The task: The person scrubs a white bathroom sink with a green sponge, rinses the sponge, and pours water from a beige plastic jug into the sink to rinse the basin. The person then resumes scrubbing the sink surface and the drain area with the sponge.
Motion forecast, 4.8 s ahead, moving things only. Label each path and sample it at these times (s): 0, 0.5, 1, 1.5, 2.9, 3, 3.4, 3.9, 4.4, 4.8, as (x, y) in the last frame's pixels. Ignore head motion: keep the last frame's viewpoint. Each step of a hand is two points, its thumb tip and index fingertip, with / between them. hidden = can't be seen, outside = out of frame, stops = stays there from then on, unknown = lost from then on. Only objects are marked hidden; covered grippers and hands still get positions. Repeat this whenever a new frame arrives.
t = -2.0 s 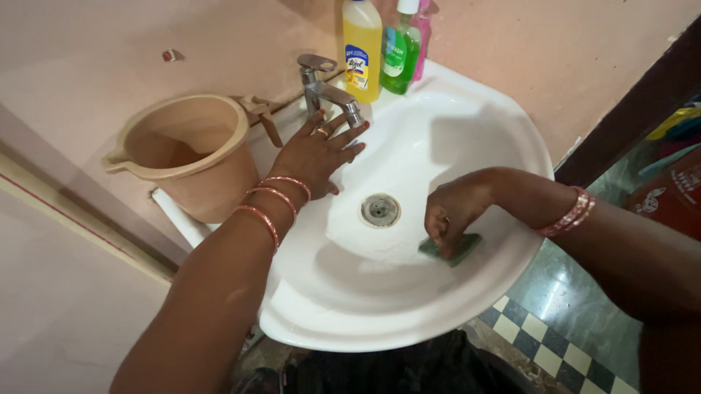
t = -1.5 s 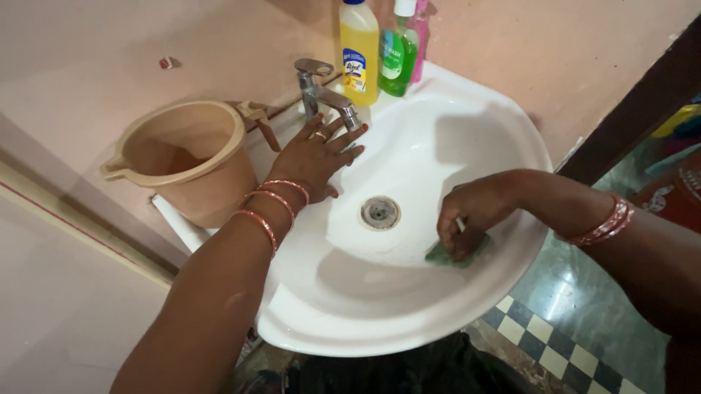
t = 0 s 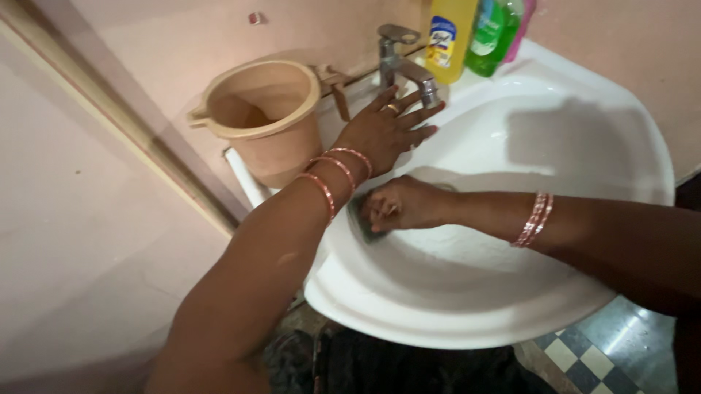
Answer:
green sponge: (367, 219) (345, 231) (386, 264) (481, 230) (417, 187) (431, 178) (447, 166) (472, 156) (466, 152) (493, 140)
left hand: (405, 146)/(433, 131) (407, 147)/(431, 130) (400, 178)/(433, 133) (394, 191)/(441, 138) (410, 159)/(440, 134) (406, 160)/(434, 133) stops
right hand: (377, 229)/(370, 221) (373, 237)/(339, 213) (415, 268)/(388, 266) (470, 242)/(480, 230) (457, 210)/(412, 196) (474, 209)/(439, 182) (466, 195)/(442, 167) (489, 178)/(478, 168) (489, 171)/(464, 153) (504, 160)/(490, 145)

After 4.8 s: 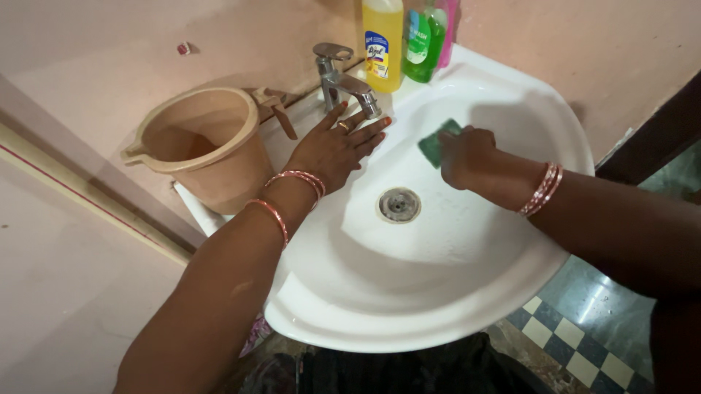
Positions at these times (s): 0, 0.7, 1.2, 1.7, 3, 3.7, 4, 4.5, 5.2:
green sponge: (440, 143) (435, 114) (441, 109) (468, 112) (444, 116) (455, 120) (496, 137) (526, 200) (514, 235)
right hand: (452, 161)/(439, 148) (452, 152)/(432, 115) (454, 148)/(432, 112) (468, 152)/(465, 127) (468, 156)/(453, 123) (479, 154)/(469, 123) (512, 141)/(518, 132) (541, 181)/(538, 184) (527, 218)/(527, 227)

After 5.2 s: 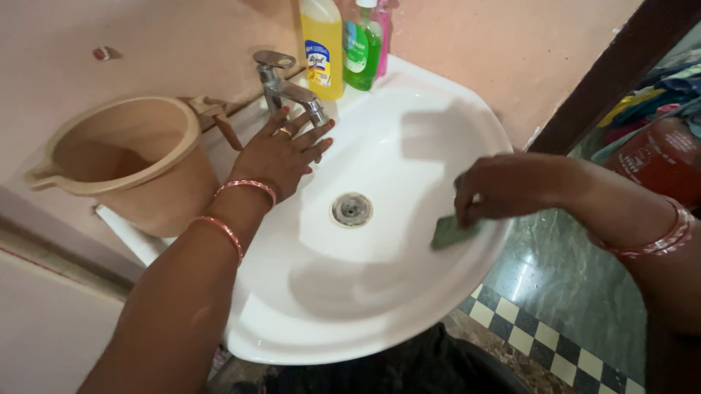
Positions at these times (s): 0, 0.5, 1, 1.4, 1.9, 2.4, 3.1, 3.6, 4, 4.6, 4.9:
green sponge: (455, 231) (431, 245) (409, 243) (387, 234) (386, 173) (361, 199) (363, 210) (357, 216) (351, 221) (338, 233) (349, 240)
beige plastic jug: (136, 165) (136, 165) (136, 165) (136, 165) (136, 165) (136, 165) (136, 165) (136, 165) (136, 165) (202, 143) (368, 119)
left hand: (308, 172)/(329, 141) (307, 171)/(327, 141) (307, 169)/(328, 138) (306, 172)/(325, 138) (307, 173)/(328, 139) (312, 182)/(338, 148) (351, 226)/(371, 193) (344, 221)/(352, 211) (356, 221)/(357, 204) (337, 242)/(350, 214) (346, 246)/(355, 226)
right hand: (464, 214)/(465, 222) (444, 240)/(444, 245) (428, 239)/(424, 242) (412, 236)/(403, 235) (397, 187)/(403, 183) (366, 142)/(362, 146) (353, 137)/(349, 140) (352, 141)/(348, 144) (289, 152)/(255, 101) (265, 149)/(244, 108) (405, 121)/(397, 94)

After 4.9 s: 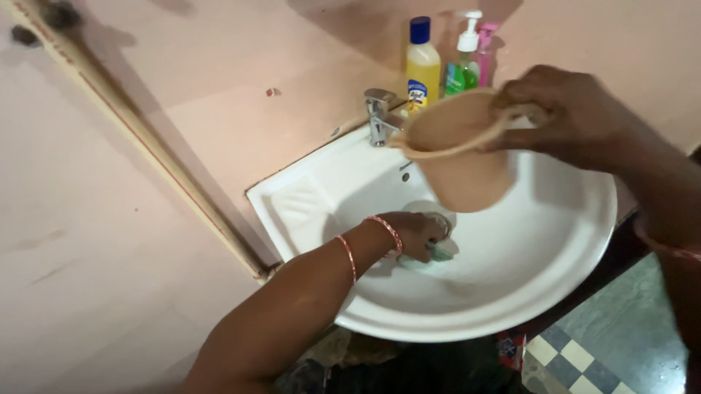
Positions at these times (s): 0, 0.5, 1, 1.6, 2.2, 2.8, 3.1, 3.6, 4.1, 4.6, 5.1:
beige plastic jug: (460, 148) (471, 171) (480, 184) (485, 189) (469, 188) (404, 154) (390, 142) (412, 122) (411, 94) (477, 85) (494, 63)
left hand: (428, 261)/(438, 245) (425, 224)/(430, 216) (415, 195)/(413, 195) (413, 199)/(424, 191) (412, 204)/(404, 202) (377, 219)/(371, 185) (349, 225)/(332, 173) (335, 227)/(309, 178) (377, 205)/(365, 137) (374, 230)/(397, 161) (411, 209)/(432, 137)
right hand: (493, 150)/(487, 128) (483, 190)/(476, 160) (490, 201)/(484, 170) (511, 196)/(501, 167) (494, 197)/(487, 164) (415, 185)/(399, 151) (390, 158)/(391, 119) (421, 144)/(424, 110) (405, 132)/(407, 100) (465, 115)/(464, 82) (485, 86)/(486, 58)

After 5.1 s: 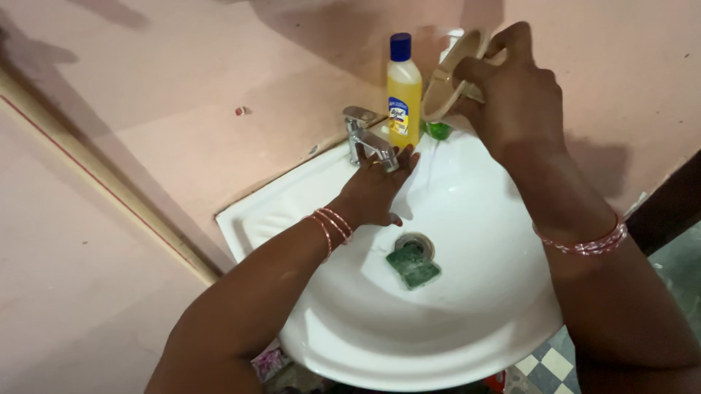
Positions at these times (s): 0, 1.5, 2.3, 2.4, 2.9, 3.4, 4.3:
beige plastic jug: (469, 83) (524, 90) (565, 114) (588, 121) (589, 193) (589, 221) (472, 228)
left hand: (395, 228)/(413, 155) (429, 193)/(457, 147) (428, 201)/(451, 180) (432, 205)/(457, 189) (509, 272)/(503, 229) (549, 328)/(552, 261) (370, 208)/(357, 187)
right hand: (461, 106)/(461, 79) (513, 111)/(505, 92) (527, 126)/(541, 117) (536, 133)/(556, 119) (605, 241)/(614, 208) (591, 319)/(555, 284) (498, 233)/(492, 208)

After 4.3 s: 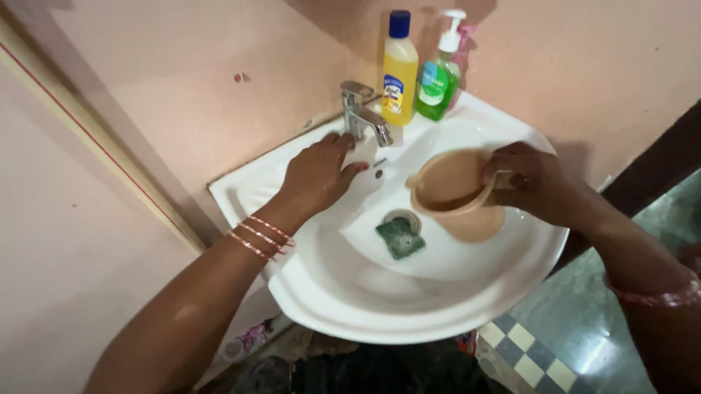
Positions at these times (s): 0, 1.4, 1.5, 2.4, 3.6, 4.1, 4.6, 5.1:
beige plastic jug: (460, 194) (385, 200) stops
left hand: (364, 172)/(352, 150) (357, 96)/(362, 74) (355, 94)/(362, 73) (356, 103)/(363, 64) (352, 100)/(359, 72) (350, 93)/(356, 82) (356, 85)/(351, 89) (352, 83)/(348, 86)
right hand: (484, 199)/(481, 175) (418, 206)/(400, 189) (414, 209)/(389, 187) (430, 205)/(378, 168) (423, 184)/(383, 165) (424, 189)/(384, 170) stops

